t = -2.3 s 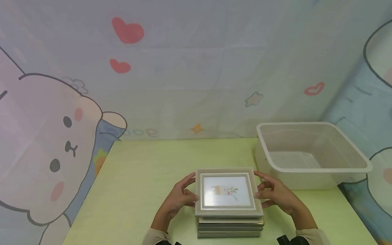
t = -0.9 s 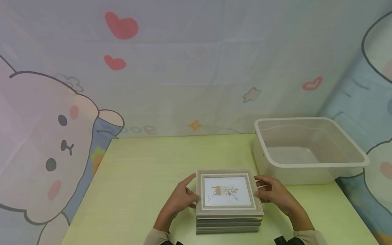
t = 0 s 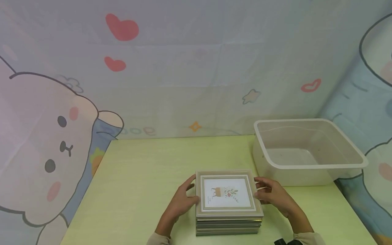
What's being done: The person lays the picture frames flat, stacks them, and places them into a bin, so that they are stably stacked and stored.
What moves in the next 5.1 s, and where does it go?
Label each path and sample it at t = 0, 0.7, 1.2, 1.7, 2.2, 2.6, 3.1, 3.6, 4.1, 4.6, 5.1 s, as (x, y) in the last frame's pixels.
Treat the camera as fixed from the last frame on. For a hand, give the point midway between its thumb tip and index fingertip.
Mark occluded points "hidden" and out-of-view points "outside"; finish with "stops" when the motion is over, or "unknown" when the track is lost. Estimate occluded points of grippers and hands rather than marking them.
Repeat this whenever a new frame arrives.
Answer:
white plastic bin: (304, 151) (304, 151) (304, 151) (304, 151) (304, 151) (304, 151) (304, 151) (302, 151) (286, 147) (267, 142) (257, 141)
left hand: (197, 182) (199, 178) (204, 183) (208, 191) (214, 196) stops
right hand: (249, 183) (249, 183) (249, 182) (250, 182) (271, 168) (306, 141) (322, 141) (324, 143) (307, 138) (296, 137) (280, 141)

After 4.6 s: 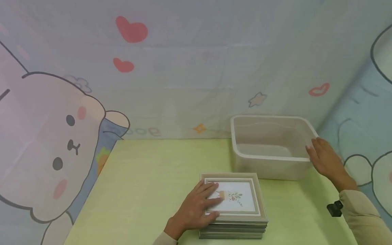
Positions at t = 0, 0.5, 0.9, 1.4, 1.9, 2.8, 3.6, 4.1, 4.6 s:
white plastic bin: (273, 146) (263, 145) (255, 143) (245, 143) (227, 143) (216, 144) stops
right hand: (303, 141) (287, 145) (278, 144) (266, 144) (248, 143) (238, 144) (265, 170) (254, 181) (252, 183)

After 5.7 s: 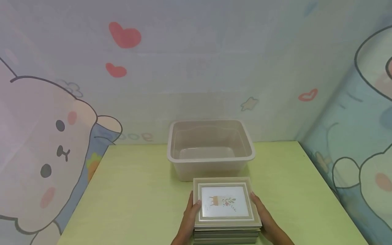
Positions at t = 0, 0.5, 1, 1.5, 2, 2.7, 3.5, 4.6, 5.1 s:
beige picture frame with deer print: (225, 201) (224, 199) (226, 199) (226, 198) (226, 198) (224, 196) stops
stack of picture frames: (226, 235) (226, 233) (227, 232) (227, 232) (228, 232) (225, 230) stops
left hand: (194, 189) (194, 188) (196, 187) (192, 185) (194, 186) (192, 185) (193, 183) (188, 181) (188, 181)
right hand: (246, 188) (246, 186) (248, 184) (248, 182) (250, 180) (246, 177) (248, 175) stops

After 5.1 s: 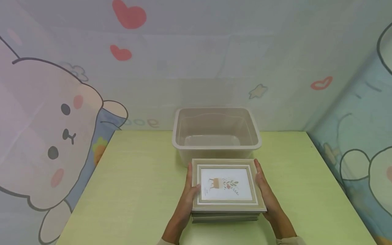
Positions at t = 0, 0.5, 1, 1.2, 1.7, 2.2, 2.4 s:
beige picture frame with deer print: (226, 184) (227, 181) (226, 177) (225, 173) (223, 158) (219, 140) (219, 134)
stack of picture frames: (226, 216) (226, 213) (224, 211) (224, 207) (223, 194) (221, 175) (221, 168)
left hand: (193, 170) (196, 166) (195, 162) (195, 159) (192, 148) (188, 131) (188, 126)
right hand: (253, 162) (250, 163) (247, 160) (248, 156) (246, 141) (242, 124) (242, 120)

